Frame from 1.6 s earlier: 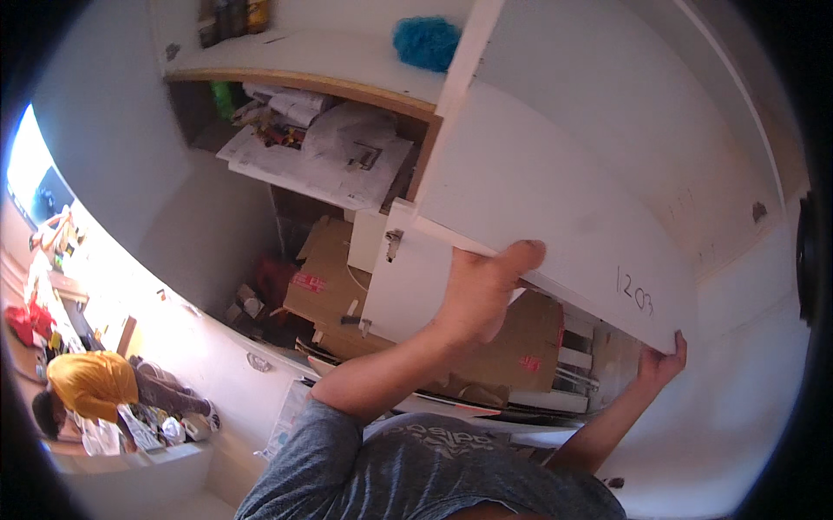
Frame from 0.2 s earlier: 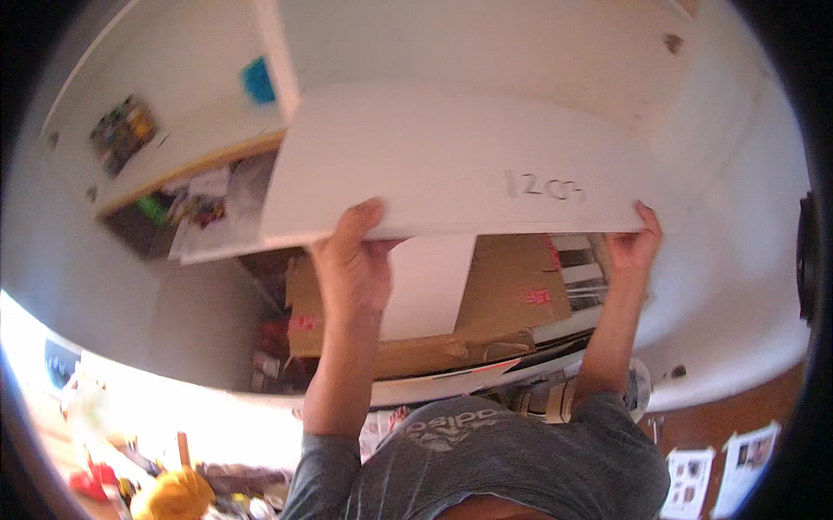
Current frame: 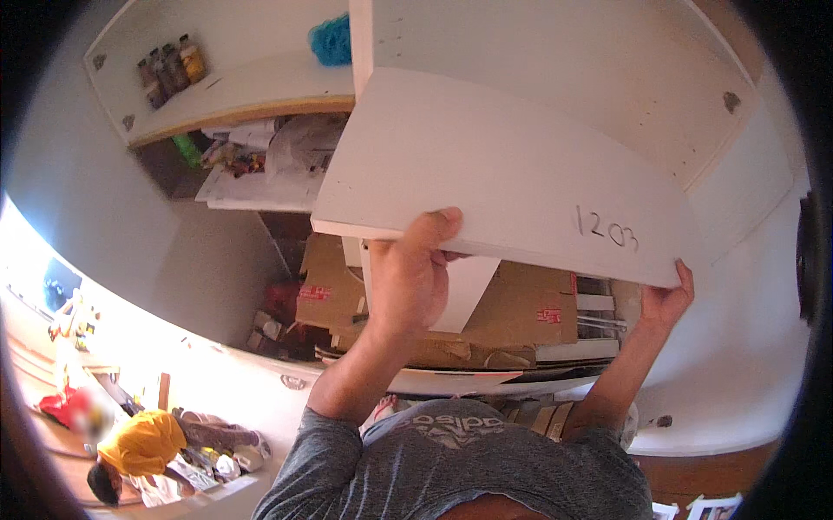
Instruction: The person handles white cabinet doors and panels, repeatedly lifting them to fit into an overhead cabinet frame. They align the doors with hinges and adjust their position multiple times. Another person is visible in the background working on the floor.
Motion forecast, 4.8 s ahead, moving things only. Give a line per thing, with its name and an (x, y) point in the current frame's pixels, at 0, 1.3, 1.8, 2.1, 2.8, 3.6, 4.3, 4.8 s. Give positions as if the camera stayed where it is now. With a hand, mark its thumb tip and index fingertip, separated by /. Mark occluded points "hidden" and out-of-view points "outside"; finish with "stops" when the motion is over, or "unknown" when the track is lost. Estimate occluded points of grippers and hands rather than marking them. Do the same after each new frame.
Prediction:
white shelf panel marked 1203: (514, 175) (436, 282) (402, 361) (401, 404) (383, 412) (392, 396) (397, 369) (378, 384)
left hand: (446, 214)/(441, 185) (323, 392)/(328, 354) (329, 442)/(318, 414) (332, 461)/(324, 442) (303, 435)/(305, 429) (282, 439)/(301, 437) (289, 392)/(302, 397) (250, 407)/(264, 413)
right hand: (680, 259)/(676, 241) (622, 361)/(611, 346) (578, 353)/(567, 341) (541, 364)/(530, 354) (511, 371)/(509, 370) (504, 375)/(501, 371) (518, 391)/(513, 370) (560, 375)/(537, 365)

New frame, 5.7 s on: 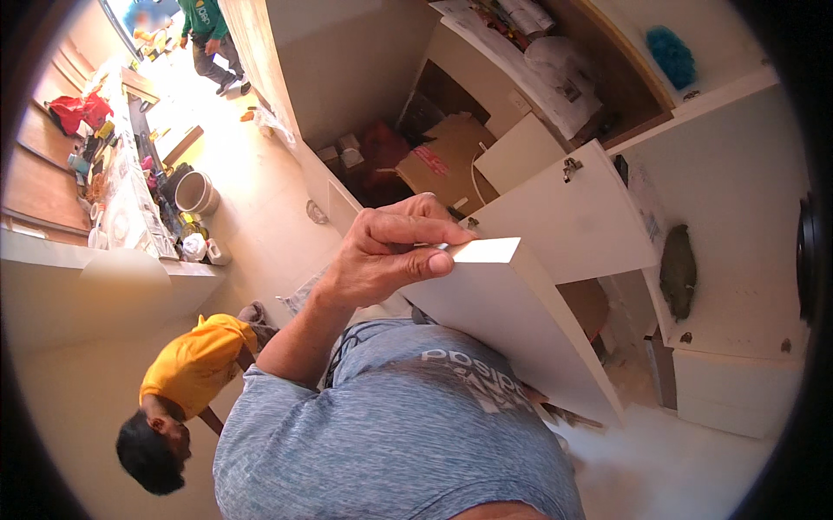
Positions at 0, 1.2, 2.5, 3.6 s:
white shelf panel marked 1203: (508, 318) (469, 367) (566, 350) (553, 239)
left hand: (451, 268)/(467, 238) (360, 194)/(429, 190) (399, 222)/(421, 227) (366, 192)/(377, 209)
right hand: (578, 373)/(572, 353) (597, 365)/(599, 355) (630, 384)/(638, 376) (618, 358)/(627, 331)

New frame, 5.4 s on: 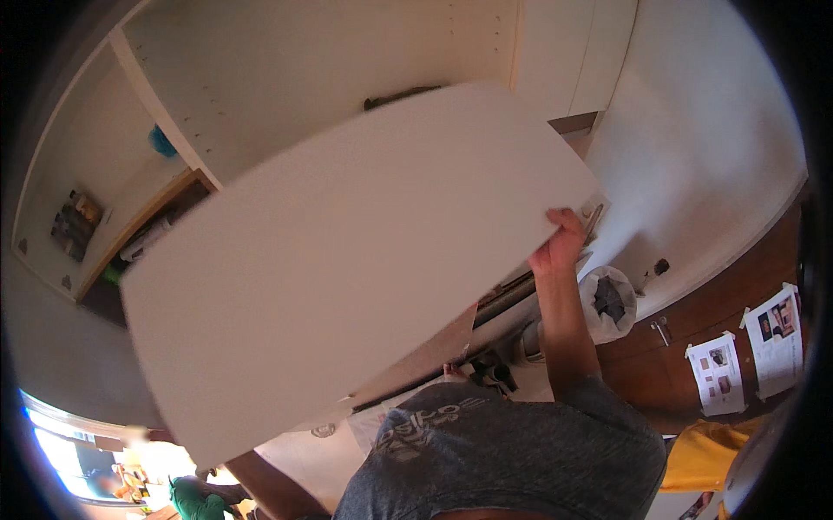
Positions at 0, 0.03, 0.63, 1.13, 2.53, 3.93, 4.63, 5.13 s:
white shelf panel marked 1203: (345, 253) (343, 251) (375, 162) (369, 141) (329, 142) (339, 157) (322, 304) (316, 385)
left hand: (157, 414)/(170, 386) (151, 421)/(161, 388) (177, 309)/(176, 267) (195, 271)/(192, 238) (214, 241)/(212, 214) (219, 264)/(221, 251) (265, 443)/(253, 411) (269, 487)/(264, 467)
right hand: (556, 214)/(543, 182) (557, 205)/(544, 174) (557, 127)/(551, 115) (548, 101)/(545, 96) (563, 95)/(555, 85) (574, 142)/(586, 115) (536, 141)/(523, 145) (470, 269)/(472, 241)

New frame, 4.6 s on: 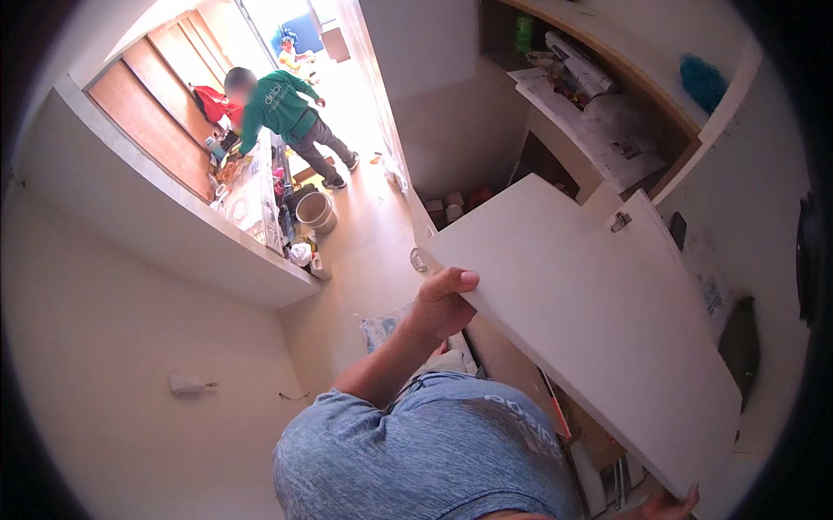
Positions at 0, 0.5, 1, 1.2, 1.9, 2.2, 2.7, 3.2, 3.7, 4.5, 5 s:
white shelf panel marked 1203: (605, 318) (513, 306) (465, 321) (473, 329) (519, 331) (515, 319) (509, 298) (509, 289) (493, 279) (344, 225) (317, 222)
left hand: (463, 278)/(489, 252) (382, 252)/(400, 242) (369, 280)/(372, 281) (374, 297)/(375, 300) (384, 335)/(392, 339) (384, 343)/(392, 342) (387, 336)/(392, 347) (393, 291)/(399, 307) (352, 274)/(370, 283) (152, 218)/(163, 219) (122, 171)/(121, 170)
right hand: (700, 491)/(700, 477) (615, 447)/(636, 445) (566, 394)/(566, 393) (551, 376)/(554, 378) (538, 373)/(563, 359) (525, 365)/(550, 345) (497, 343)/(514, 327) (492, 357)/(509, 334) (514, 369)/(530, 348) (467, 276)/(457, 268) (460, 301)/(432, 310)

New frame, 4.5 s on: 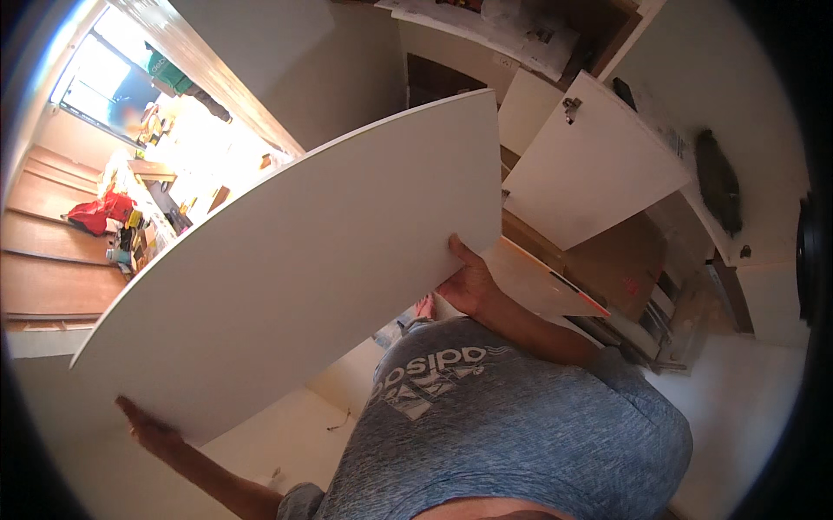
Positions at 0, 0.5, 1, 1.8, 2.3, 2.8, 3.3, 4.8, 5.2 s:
white shelf panel marked 1203: (299, 266) (272, 287) (321, 306) (382, 297) (394, 297) (391, 293) (395, 294) (427, 325) (427, 325)
left hand: (119, 403)/(127, 388) (69, 452)/(63, 426) (230, 316)/(208, 317) (357, 299)/(338, 308) (388, 297)/(369, 304) (399, 298)/(379, 304) (394, 300)/(375, 307) (465, 334)/(454, 327) (469, 335)/(459, 329)
right hand: (456, 238)/(435, 233) (449, 258)/(426, 280) (536, 296)/(540, 304) (571, 310)/(574, 316) (570, 313)/(572, 316) (566, 309)/(568, 312) (564, 314)/(566, 317) (476, 298)/(481, 301) (483, 301)/(487, 304)

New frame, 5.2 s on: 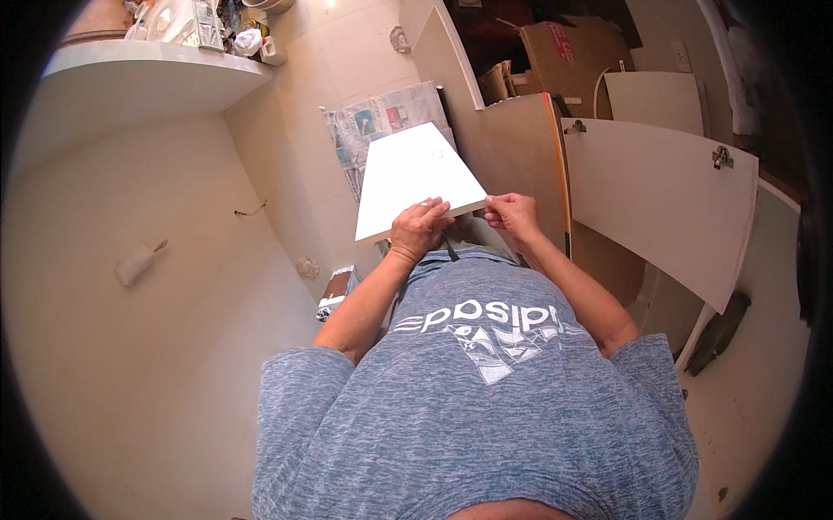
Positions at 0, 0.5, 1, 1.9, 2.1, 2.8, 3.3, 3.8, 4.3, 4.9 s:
right hand: (489, 199)/(489, 204) (484, 203)/(487, 208) (481, 204)/(491, 205) (480, 198)/(484, 201) (478, 198)/(483, 200) (461, 199)/(472, 200) (461, 198)/(474, 196) (473, 205)/(485, 208) stops

